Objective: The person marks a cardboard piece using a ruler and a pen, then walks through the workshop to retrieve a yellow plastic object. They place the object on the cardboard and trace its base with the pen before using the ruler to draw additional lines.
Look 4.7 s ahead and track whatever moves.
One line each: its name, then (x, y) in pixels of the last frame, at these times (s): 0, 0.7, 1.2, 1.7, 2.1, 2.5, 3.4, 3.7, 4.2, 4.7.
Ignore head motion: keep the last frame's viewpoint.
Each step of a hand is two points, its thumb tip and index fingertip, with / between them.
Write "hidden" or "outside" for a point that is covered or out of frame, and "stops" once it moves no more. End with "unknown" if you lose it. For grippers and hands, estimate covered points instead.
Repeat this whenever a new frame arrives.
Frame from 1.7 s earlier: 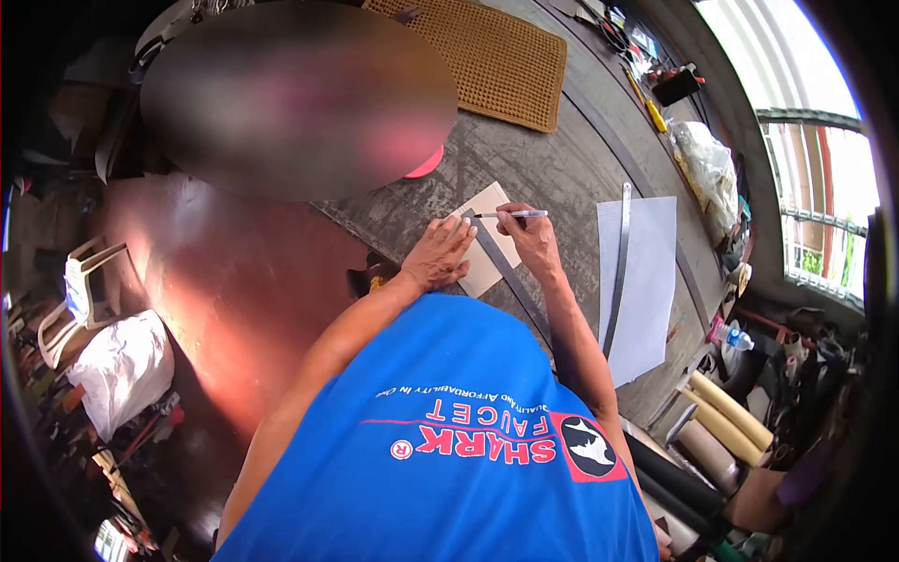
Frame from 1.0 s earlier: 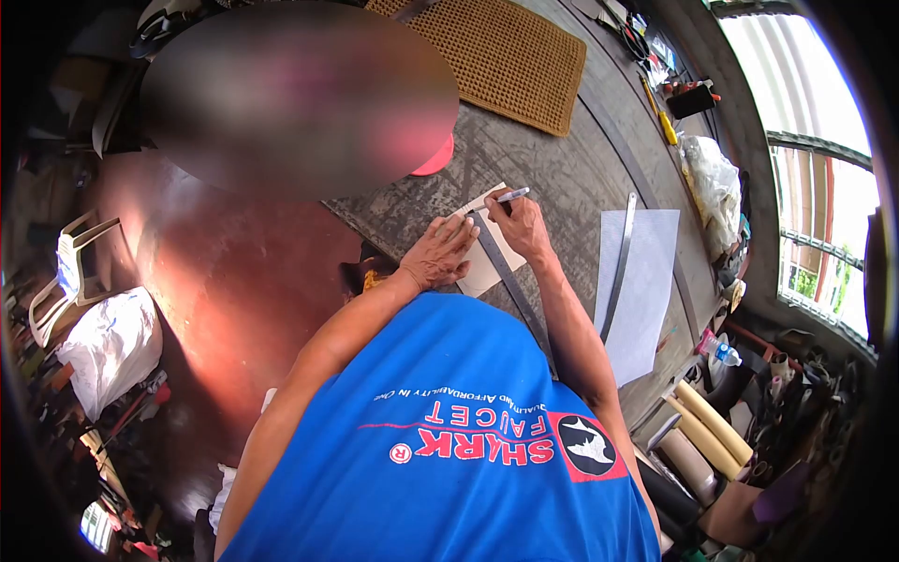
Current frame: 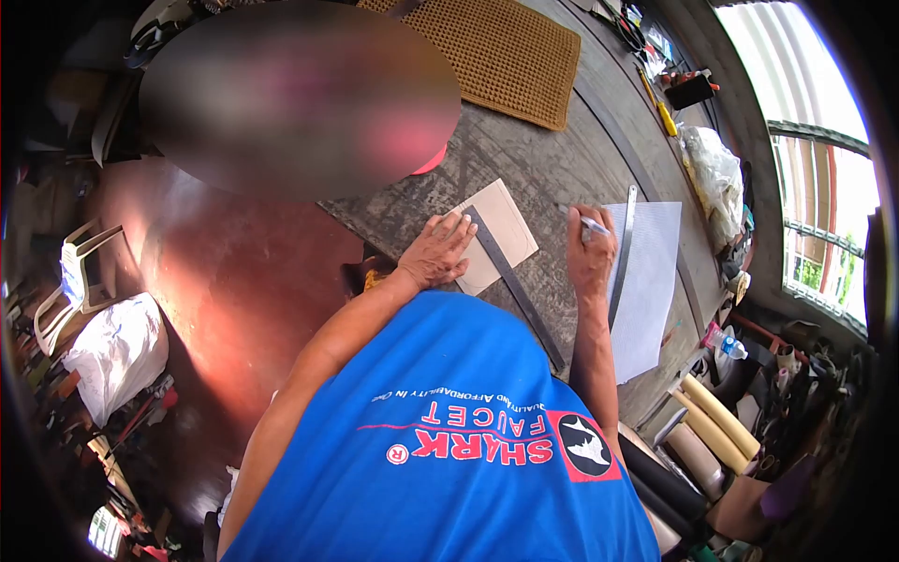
short dark steel ruler: (513, 282) (504, 279) (534, 269) (532, 269) (531, 269) (532, 269) (531, 267) (529, 268) (526, 269) (537, 257)
silver-white pen: (591, 223) (545, 328) (566, 308) (563, 311) (562, 310) (561, 309) (555, 306) (552, 307) (562, 307) (546, 188)
left hand: (465, 260)/(473, 226) (467, 258)/(479, 228) (493, 238)/(505, 208) stops
right hand: (574, 216)/(576, 210) (542, 334)/(552, 325) (566, 315)/(572, 307) (564, 319)/(571, 309) (562, 319)/(569, 308) (563, 318)/(569, 307) (564, 314)/(565, 307) (565, 316)/(565, 313) (566, 317)/(568, 308) (535, 188)/(532, 188)

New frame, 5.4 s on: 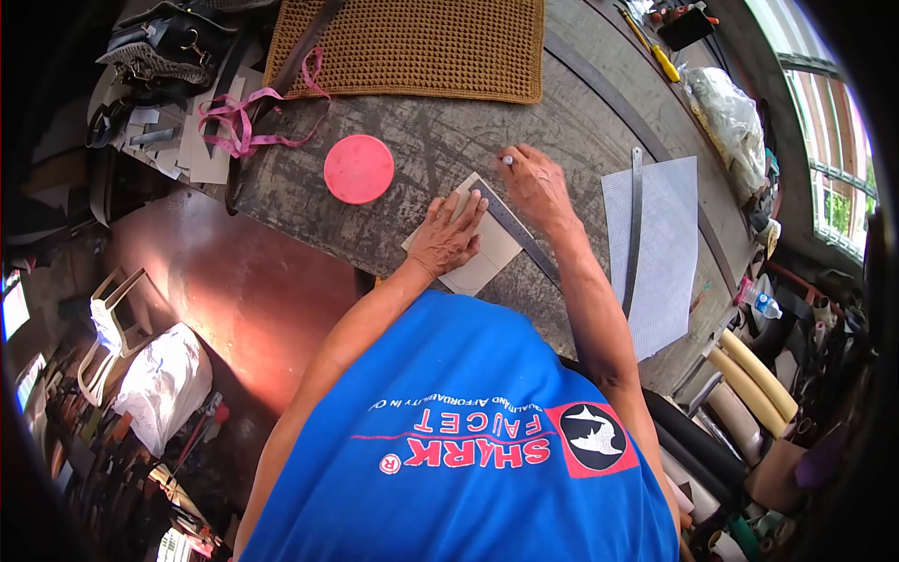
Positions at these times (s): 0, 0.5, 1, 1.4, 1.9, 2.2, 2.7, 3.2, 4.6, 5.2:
short dark steel ruler: (531, 247) (536, 249) (522, 263) (488, 294) (485, 291) (494, 294) (499, 295) (499, 296) (481, 313) (481, 313)
silver-white pen: (507, 160) (591, 298) (563, 334) (543, 350) (541, 342) (542, 345) (540, 346) (540, 347) (440, 225) (556, 294)
left hand: (476, 237)/(484, 201) (477, 234)/(486, 201) (441, 283)/(443, 252) (420, 276)/(423, 250) (420, 274)/(431, 249) stops
right hand: (501, 161)/(505, 157) (577, 307)/(585, 294) (559, 338)/(556, 325) (526, 353)/(538, 338) (533, 347)/(540, 331) (534, 350)/(542, 337) (535, 350)/(540, 337) (535, 350)/(540, 338) (429, 230)/(437, 224) (547, 281)/(554, 272)

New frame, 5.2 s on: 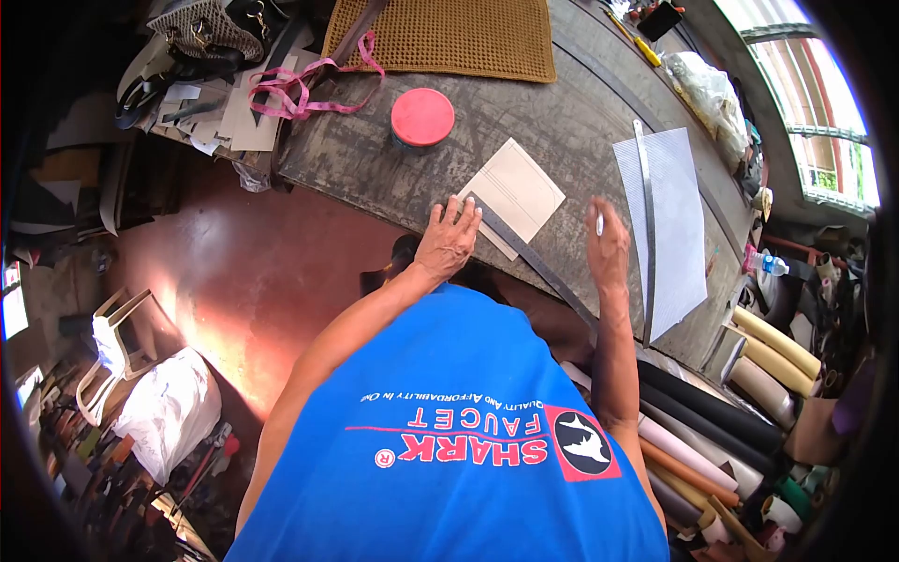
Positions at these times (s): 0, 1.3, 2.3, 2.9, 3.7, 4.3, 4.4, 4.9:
beige cardboard piece: (513, 197) (531, 195) (593, 199) stops
short dark steel ruler: (535, 261) (601, 210) (608, 228) (608, 228) (608, 228) (600, 227) stops
silver-white pen: (600, 223) (624, 271) (599, 258) (583, 258) (613, 258) stops
left hand: (472, 235)/(478, 210) (534, 226)/(536, 195) (446, 208)/(429, 182) (447, 209)/(431, 181) (447, 209)/(430, 181) (468, 209)/(468, 183) (472, 211)/(474, 186) (469, 208)/(464, 180)
right hand: (590, 212)/(594, 204) (615, 269)/(627, 262) (592, 248)/(599, 237) (581, 248)/(587, 234) (599, 250)/(612, 239) (606, 255)/(614, 250) stops

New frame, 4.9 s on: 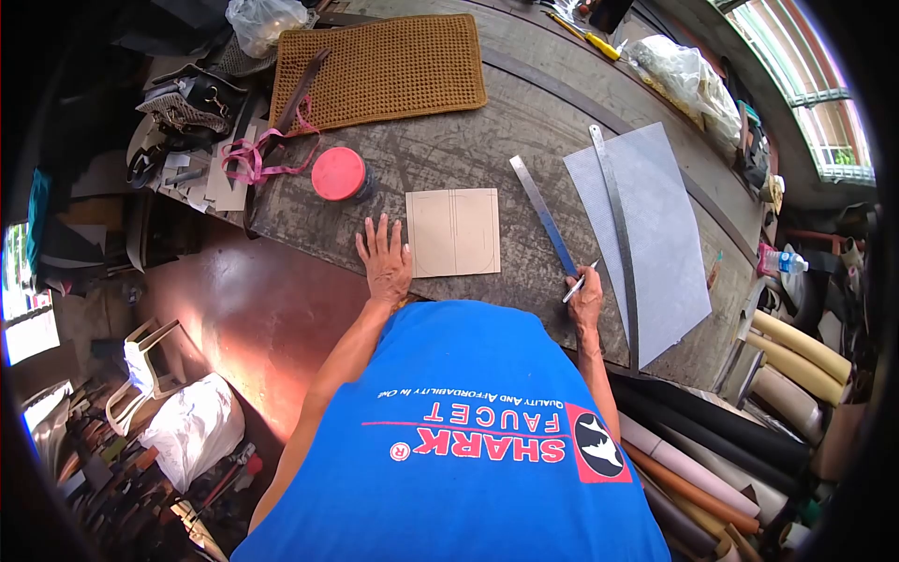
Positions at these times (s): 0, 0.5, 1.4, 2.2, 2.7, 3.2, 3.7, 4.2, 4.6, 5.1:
short dark steel ruler: (559, 247) (559, 250) (494, 277) (494, 280) (494, 278) (494, 278) (495, 277) (494, 278) (495, 278) (492, 269)
silver-white pen: (580, 281) (578, 284) (516, 335) (517, 336) (519, 336) (520, 335) (520, 335) (522, 334) (522, 334) (519, 323)
left hand: (406, 248)/(398, 222) (406, 248)/(398, 222) (457, 243)/(473, 219) stops
right hand: (570, 280)/(579, 273) (571, 279)/(578, 272) (498, 334)/(517, 322) (508, 344)/(516, 322) (506, 344)/(514, 321) (507, 344)/(514, 321) (508, 344)/(515, 321) (507, 344)/(514, 321) (506, 344)/(514, 321) (505, 335)/(512, 311)

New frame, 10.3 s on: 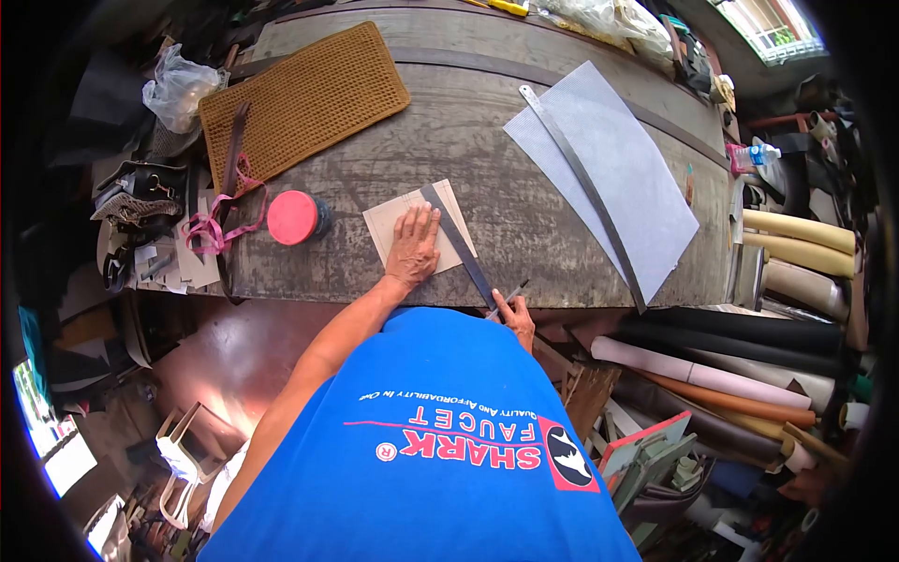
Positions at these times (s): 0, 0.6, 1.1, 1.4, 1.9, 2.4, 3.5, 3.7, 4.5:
silver-white pen: (508, 298) (510, 298) (509, 297) (510, 299) (508, 298) (509, 298) (546, 254) (502, 215) (460, 202)
left hand: (434, 250)/(437, 211) (434, 249)/(437, 211) (435, 250)/(435, 211) (435, 250)/(436, 212) (435, 250)/(435, 212) (434, 250)/(434, 211) (456, 248)/(436, 211) stops
right hand: (494, 315)/(495, 290) (496, 316)/(495, 290) (493, 317)/(495, 290) (493, 317)/(494, 289) (494, 317)/(494, 290) (495, 317)/(494, 291) (527, 256)/(527, 240) (491, 212)/(487, 206) (456, 203)/(451, 191)

